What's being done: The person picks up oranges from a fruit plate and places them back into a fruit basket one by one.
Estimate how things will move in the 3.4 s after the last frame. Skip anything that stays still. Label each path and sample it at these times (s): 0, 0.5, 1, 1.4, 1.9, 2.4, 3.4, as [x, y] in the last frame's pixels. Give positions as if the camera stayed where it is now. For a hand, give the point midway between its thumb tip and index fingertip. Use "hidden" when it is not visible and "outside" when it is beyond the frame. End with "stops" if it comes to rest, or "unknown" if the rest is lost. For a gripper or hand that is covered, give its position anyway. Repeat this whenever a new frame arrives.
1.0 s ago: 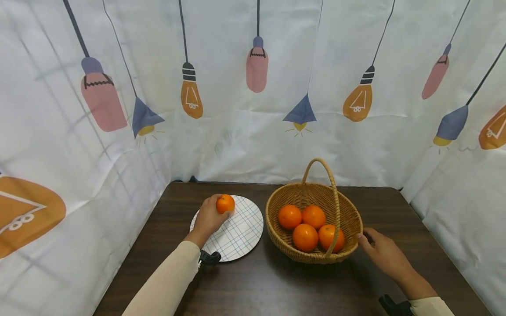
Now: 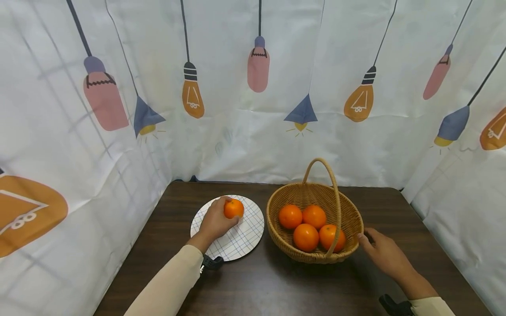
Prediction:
orange: [233, 210] [244, 209] [251, 205] [257, 202] [267, 203] [276, 206] [284, 229]
left hand: [226, 211] [237, 210] [243, 207] [250, 204] [260, 204] [270, 208] [257, 211]

